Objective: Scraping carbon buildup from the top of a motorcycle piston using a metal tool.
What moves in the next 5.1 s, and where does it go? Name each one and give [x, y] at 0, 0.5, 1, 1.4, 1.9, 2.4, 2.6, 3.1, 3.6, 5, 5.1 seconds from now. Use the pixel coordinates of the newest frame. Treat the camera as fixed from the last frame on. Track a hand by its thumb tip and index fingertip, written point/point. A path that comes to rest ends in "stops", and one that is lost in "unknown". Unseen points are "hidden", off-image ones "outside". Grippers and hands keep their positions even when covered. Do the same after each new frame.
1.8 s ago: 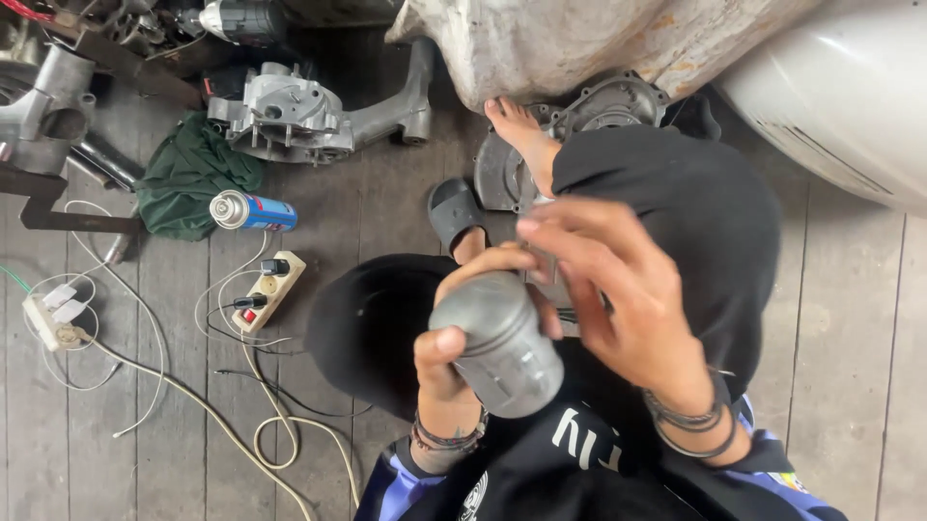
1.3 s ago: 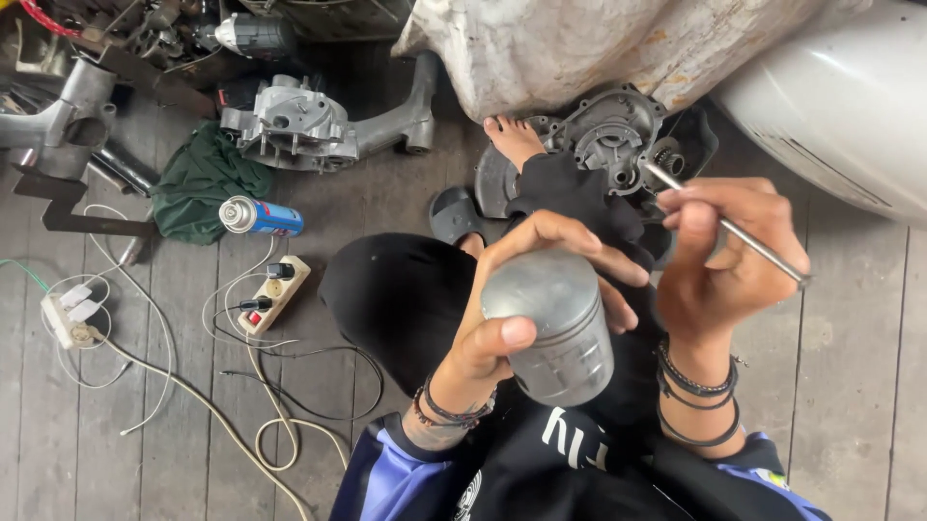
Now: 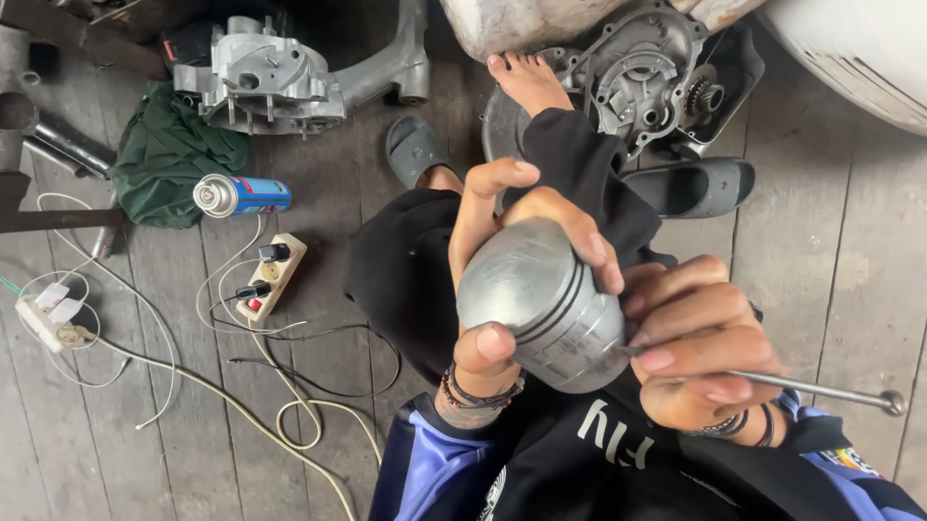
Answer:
silver motorcycle piston: [542, 305] [545, 306] [544, 309] [542, 308] [545, 306] [553, 316] [549, 316] [553, 313] [555, 308] [561, 290] [562, 292]
long nail-like metal tool: [760, 378] [774, 385] [781, 377] [768, 388] [778, 356] [790, 305] [780, 325] [785, 334] [774, 411] [781, 407] [781, 408]
left hand: [502, 332]/[528, 169] [526, 356]/[525, 191] [526, 364]/[545, 236] [521, 356]/[540, 235] [524, 362]/[543, 238] [511, 357]/[545, 244] [499, 349]/[538, 243] [513, 354]/[542, 243] [552, 361]/[545, 243] [571, 330]/[524, 231] [576, 334]/[524, 236]
right hand: [738, 387]/[658, 359] [717, 375]/[650, 365] [714, 373]/[640, 374] [691, 377]/[633, 375] [720, 350]/[646, 353] [753, 311]/[685, 324] [753, 337]/[702, 320] [738, 344]/[679, 332] [687, 389]/[664, 378] [679, 364]/[650, 361] [683, 374]/[652, 365]

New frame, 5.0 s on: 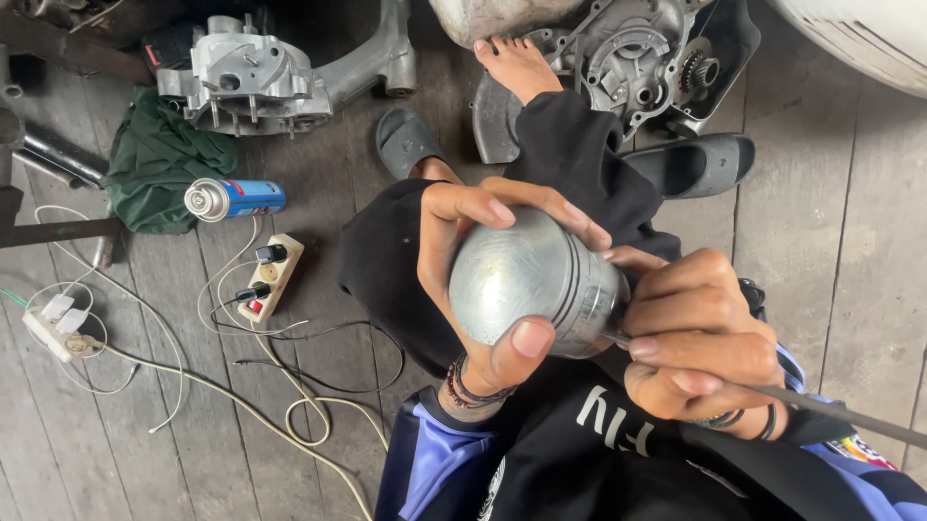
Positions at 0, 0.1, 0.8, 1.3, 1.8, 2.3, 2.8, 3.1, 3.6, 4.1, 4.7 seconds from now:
long nail-like metal tool: [771, 391] [770, 392] [755, 411] [764, 389] [768, 374] [758, 378] [766, 368] [755, 399] [751, 394] [751, 407] [732, 421]
left hand: [546, 323]/[500, 222] [552, 328]/[500, 227] [540, 321]/[495, 217] [549, 315]/[493, 213] [554, 313]/[497, 211] [553, 301]/[493, 205] [561, 305]/[486, 210] [542, 310]/[480, 211] [541, 301]/[479, 204] [544, 304]/[482, 210] [541, 297]/[480, 207]
right hand: [667, 350]/[638, 348] [671, 361]/[641, 352] [633, 375]/[625, 366] [680, 365]/[636, 340] [689, 358]/[641, 330] [674, 357]/[636, 335] [692, 348]/[648, 331] [647, 368]/[610, 358] [635, 362]/[613, 353] [607, 359]/[613, 360] [612, 376]/[598, 365]

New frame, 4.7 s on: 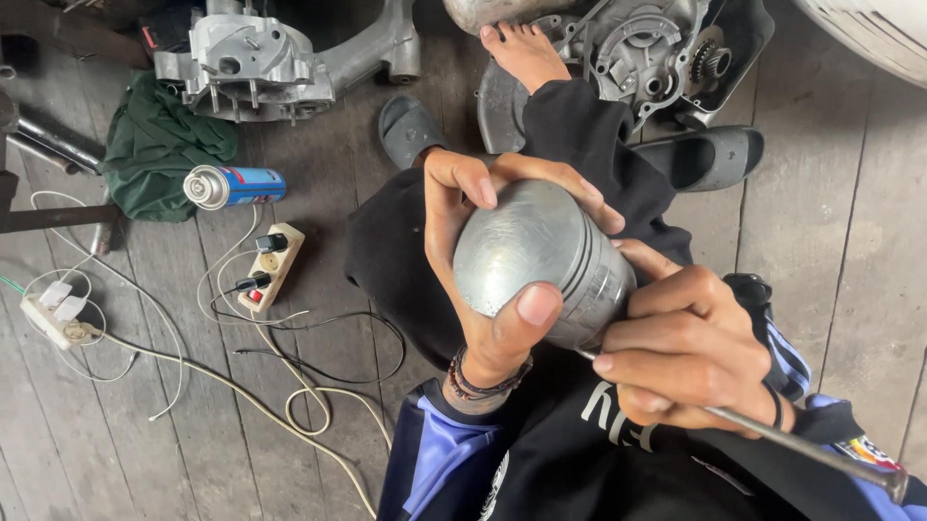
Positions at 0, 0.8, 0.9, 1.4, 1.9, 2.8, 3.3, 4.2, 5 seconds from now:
silver motorcycle piston: [542, 263] [544, 265] [545, 270] [543, 275] [543, 276] [508, 250] [399, 168] [461, 217] [639, 211]
long nail-like metal tool: [742, 420] [727, 432] [762, 408] [780, 368] [769, 378] [815, 240] [721, 232] [891, 143] outside
left hand: [554, 292]/[489, 200] [554, 295]/[490, 202] [560, 305]/[490, 207] [555, 316]/[490, 213] [552, 312]/[488, 214] [401, 222]/[467, 144] [310, 168]/[349, 92] [382, 185]/[443, 89] [667, 215]/outside
right hand: [619, 374]/[604, 363] [608, 375]/[600, 368] [632, 358]/[626, 357] [697, 344]/[650, 337] [651, 361]/[636, 348] [790, 236]/[740, 224] [688, 240]/[656, 222] [840, 158]/[803, 138] outside

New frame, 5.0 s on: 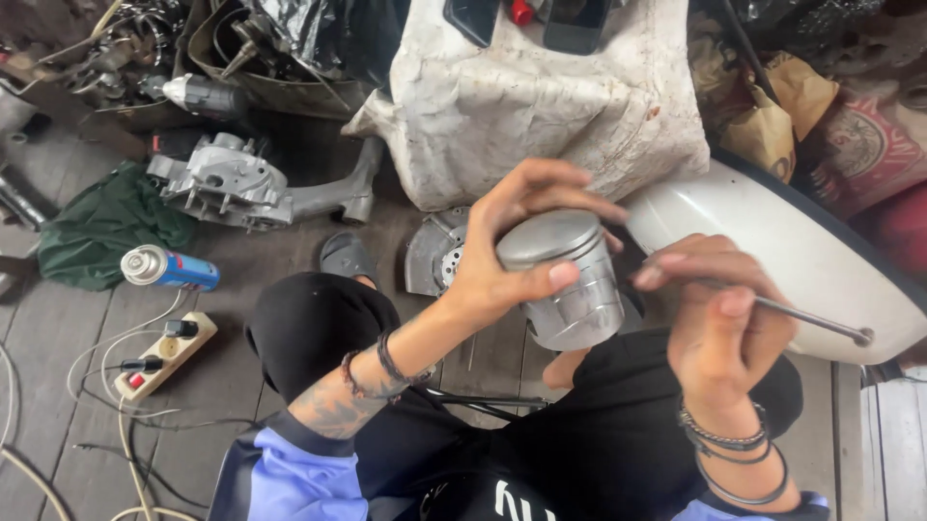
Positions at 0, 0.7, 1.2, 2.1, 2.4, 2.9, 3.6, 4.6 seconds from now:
silver motorcycle piston: [562, 281] [556, 216] [522, 208] [501, 303] [494, 381] [504, 449] [476, 492] [465, 506]
long nail-like metal tool: [768, 304] [693, 264] [621, 208] [628, 307] [650, 403] [651, 488] outside outside
left hand: [574, 279]/[584, 181] [541, 198]/[547, 129] [497, 165]/[520, 152] [473, 273]/[499, 210] [504, 385]/[486, 281] [519, 486]/[455, 341] outside/[468, 420] outside/[465, 433]
right hand: [732, 287]/[674, 268] [657, 243]/[624, 241] [591, 194]/[568, 197] [616, 296]/[586, 274] [625, 393]/[591, 372] [615, 477]/[584, 444] outside/[547, 492] outside/[561, 494]

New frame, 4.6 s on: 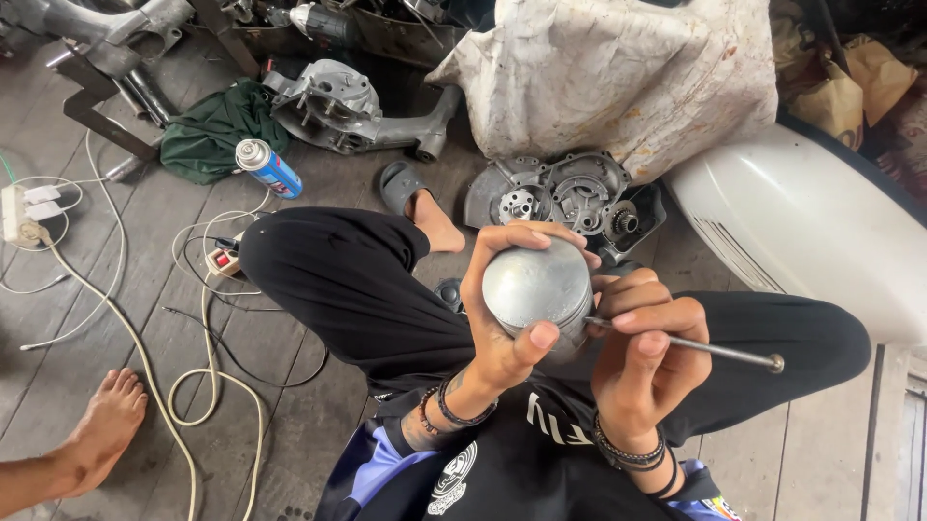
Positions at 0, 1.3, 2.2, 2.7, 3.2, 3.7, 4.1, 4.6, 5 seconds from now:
silver motorcycle piston: [539, 297] [531, 295] [526, 283] [522, 313] [515, 317] [525, 324] [520, 324] stops
long nail-like metal tool: [685, 343] [674, 353] [661, 347] [684, 342] [673, 362] [690, 348] [680, 349] [685, 346] [672, 344]
left hand: [555, 330]/[542, 244] [562, 324]/[522, 255] [549, 307]/[517, 243] [510, 354]/[518, 256] [501, 362]/[516, 273] [520, 364]/[525, 281] [500, 367]/[516, 282] [499, 385]/[512, 293] [496, 377]/[510, 290]
right hand: [651, 333]/[625, 327] [638, 344]/[608, 338] [617, 338]/[589, 330] [647, 332]/[618, 331] [631, 356]/[603, 352] [645, 330]/[621, 329] [632, 337]/[608, 344] [633, 336]/[611, 344] [618, 338]/[596, 352]

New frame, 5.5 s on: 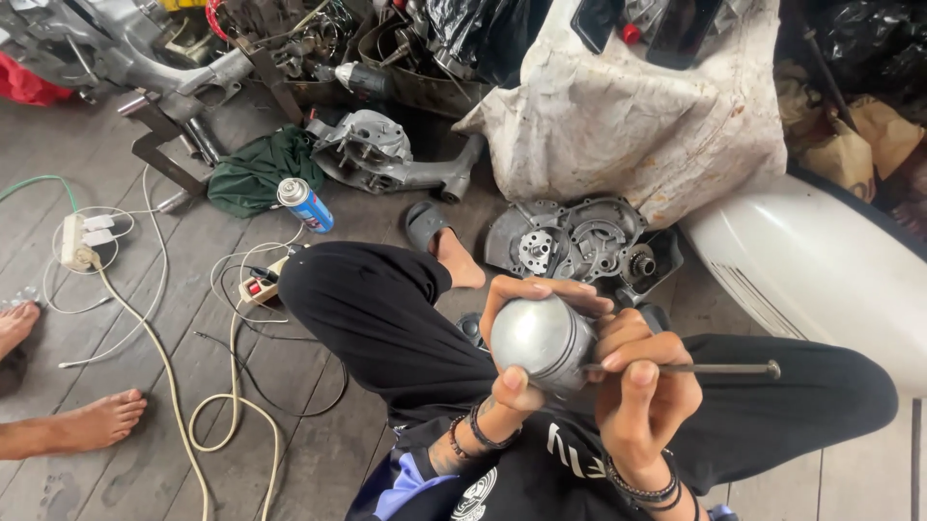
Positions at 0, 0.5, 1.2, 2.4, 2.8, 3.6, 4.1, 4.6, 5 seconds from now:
silver motorcycle piston: [543, 340] [565, 334] [639, 332] [631, 336] [638, 346] [629, 346] stops
left hand: [522, 372]/[539, 302] [563, 359]/[557, 292] [478, 281]/[483, 267] [461, 268]/[459, 269] [464, 269]/[461, 272] stops
right hand: [639, 360]/[613, 369] [687, 352]/[653, 340] [681, 281]/[659, 272] [686, 303]/[668, 295] [671, 314]/[655, 309] [646, 320]/[632, 315] [643, 329]/[631, 325] [636, 332]/[624, 329] [634, 331]/[622, 328]

